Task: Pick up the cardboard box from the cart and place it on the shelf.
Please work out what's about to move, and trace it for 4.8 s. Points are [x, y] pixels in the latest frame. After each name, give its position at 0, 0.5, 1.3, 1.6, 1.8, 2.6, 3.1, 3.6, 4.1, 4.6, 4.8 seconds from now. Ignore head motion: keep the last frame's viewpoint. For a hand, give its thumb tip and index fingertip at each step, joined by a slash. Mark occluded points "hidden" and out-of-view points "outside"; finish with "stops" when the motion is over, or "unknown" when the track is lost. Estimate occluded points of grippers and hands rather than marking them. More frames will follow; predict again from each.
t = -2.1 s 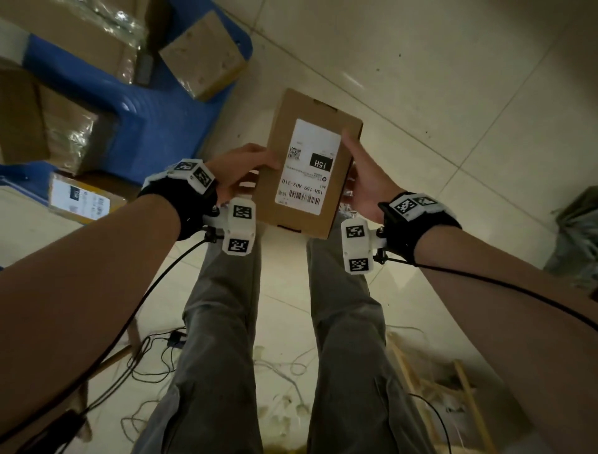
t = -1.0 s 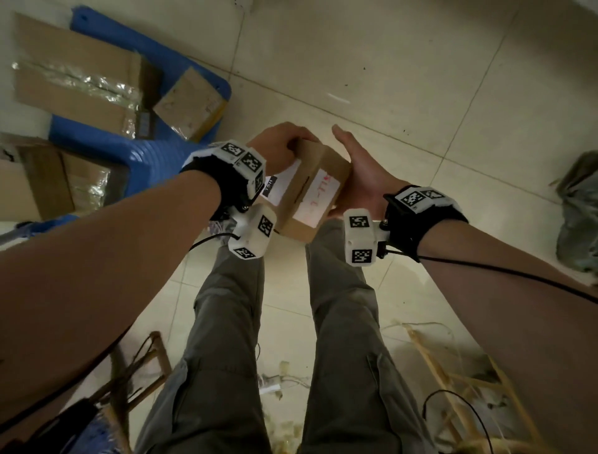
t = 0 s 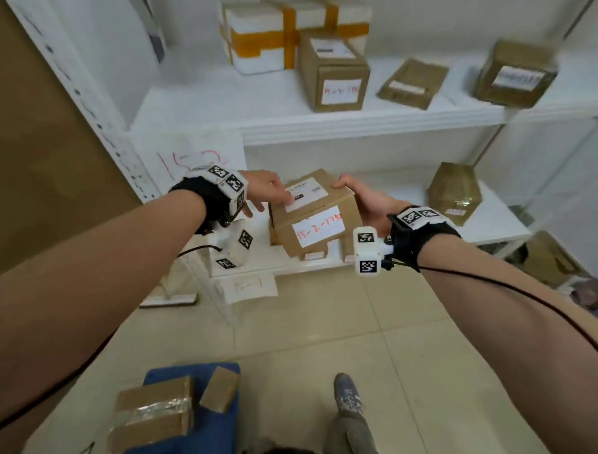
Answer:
brown cardboard box with shipping label and red 15-2 tag: [314, 212] [396, 112] [401, 2] [382, 7] [393, 8] [423, 56] [438, 59] [427, 56] [417, 47] stops
flat brown cardboard parcel: [413, 83] [413, 83] [413, 83] [445, 58] [455, 53] [524, 18] outside stops
tape-wrapped brown box with red-numbered tag: [515, 74] [515, 74] [515, 74] [515, 74] [515, 74] [515, 74] [515, 74] [531, 51] [520, 36] [539, 14] [539, 14]
left hand: [296, 199]/[284, 197] [365, 98]/[357, 87] outside outside outside [403, 54]/[406, 57] [448, 51]/[426, 47] [440, 81]/[427, 57] [431, 83]/[420, 55] [414, 53]/[397, 23] [379, 65]/[358, 38]
right hand: [333, 183]/[322, 203] [436, 77]/[408, 100] [430, 50]/[418, 53] [405, 76]/[390, 62] [418, 80]/[396, 70] [469, 79]/[450, 70] [527, 27]/[515, 34] [498, 58]/[503, 66] [486, 61]/[490, 47] [442, 38]/[439, 28] [404, 29]/[397, 28]

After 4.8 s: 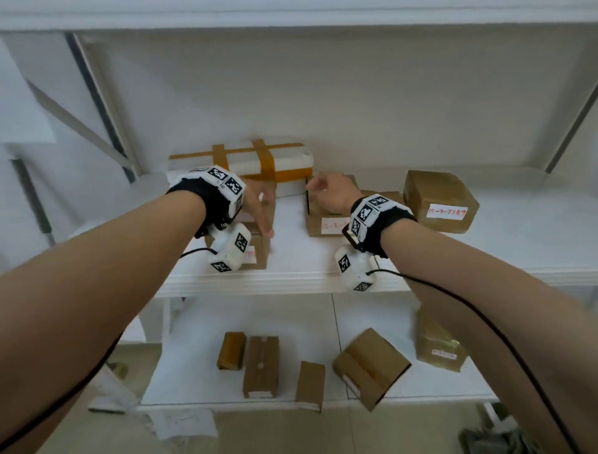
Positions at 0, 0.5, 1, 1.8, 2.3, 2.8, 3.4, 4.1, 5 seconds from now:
long cardboard box with shipping label: [254, 229] [248, 217] [250, 216] [220, 235] hidden hidden hidden hidden hidden
left hand: [272, 234]/[267, 198] [252, 242]/[260, 204] [255, 238]/[261, 202] [115, 297]/[110, 302] outside outside outside outside outside
right hand: [312, 194]/[309, 190] [276, 218]/[269, 203] [298, 204]/[296, 201] [111, 292]/[112, 308] outside outside outside outside outside

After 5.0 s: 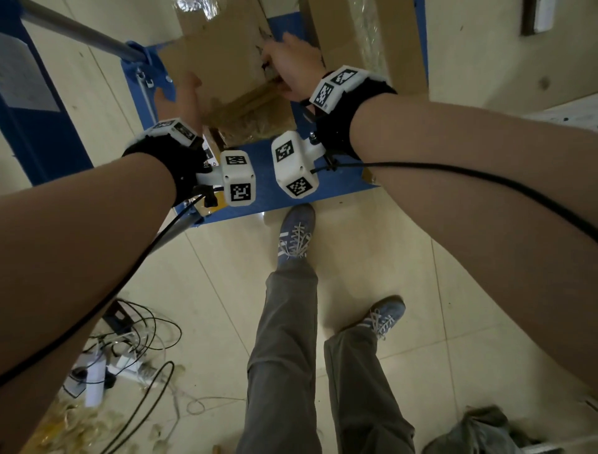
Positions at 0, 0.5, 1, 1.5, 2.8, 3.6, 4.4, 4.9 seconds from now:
taped cardboard box with scuffed corner: [221, 66] [325, 122] [456, 249] [505, 341] [539, 370] [587, 403] [575, 429] outside
left hand: [200, 78]/[176, 89] [267, 85]/[267, 100] [378, 186]/[373, 196] [450, 258]/[423, 263] [501, 313]/[461, 286] [491, 386]/[503, 309] [510, 333]/[488, 319] outside
right hand: [262, 61]/[266, 56] [384, 78]/[367, 122] [470, 239]/[450, 233] [506, 322]/[491, 300] [466, 364]/[512, 337] [525, 360]/[497, 344] [510, 407]/[532, 357] outside

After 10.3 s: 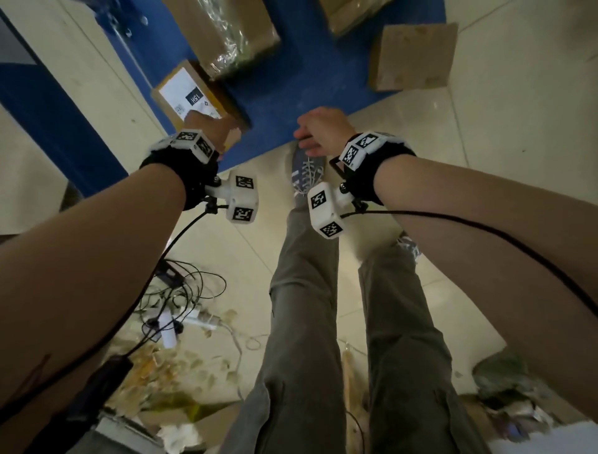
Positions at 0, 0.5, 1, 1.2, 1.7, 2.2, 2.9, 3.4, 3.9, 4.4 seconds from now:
small yellow-taped box with shipping label: [196, 100] [197, 108] [214, 121] [249, 148] [352, 167] [425, 228] [446, 264] [473, 281] [581, 281] outside
left hand: [236, 120]/[227, 128] [210, 122]/[206, 136] [202, 123]/[215, 144] [219, 129]/[231, 154] [346, 141]/[339, 151] [419, 266]/[399, 200] [436, 273]/[461, 235] [465, 285]/[504, 251] outside outside
right hand: [301, 123]/[298, 125] [244, 127]/[242, 119] [238, 128]/[246, 128] [247, 133]/[264, 138] [372, 165]/[371, 171] [494, 230]/[458, 235] [506, 276]/[471, 284] [537, 307]/[516, 311] outside outside

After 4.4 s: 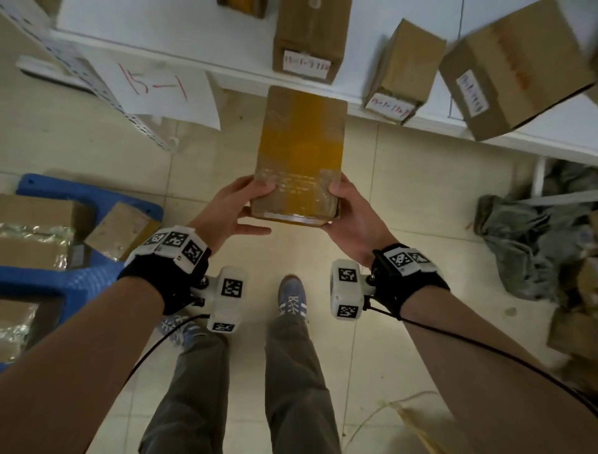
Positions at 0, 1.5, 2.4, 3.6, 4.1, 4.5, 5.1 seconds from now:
small yellow-taped box with shipping label: [300, 154] outside [415, 25] [418, 22] [449, 27] [455, 20] [455, 20]
small narrow cardboard box: [405, 72] [422, 43] [468, 42] [473, 41] [503, 40] [506, 31] [506, 31]
wide cardboard box with red print: [516, 69] [516, 69] [545, 64] [538, 82] [552, 68] stops
left hand: [272, 182]/[272, 182] outside [405, 14]/[373, 38] [415, 40]/[380, 12] [447, 19]/outside [420, 57]/[410, 52] [277, 31]/[269, 19]
right hand: [320, 185]/[318, 170] [401, 59]/[416, 74] [485, 87]/[456, 105] [555, 125]/[577, 131] [543, 88]/[547, 90] [502, 97]/[496, 97] [356, 37]/[357, 25]

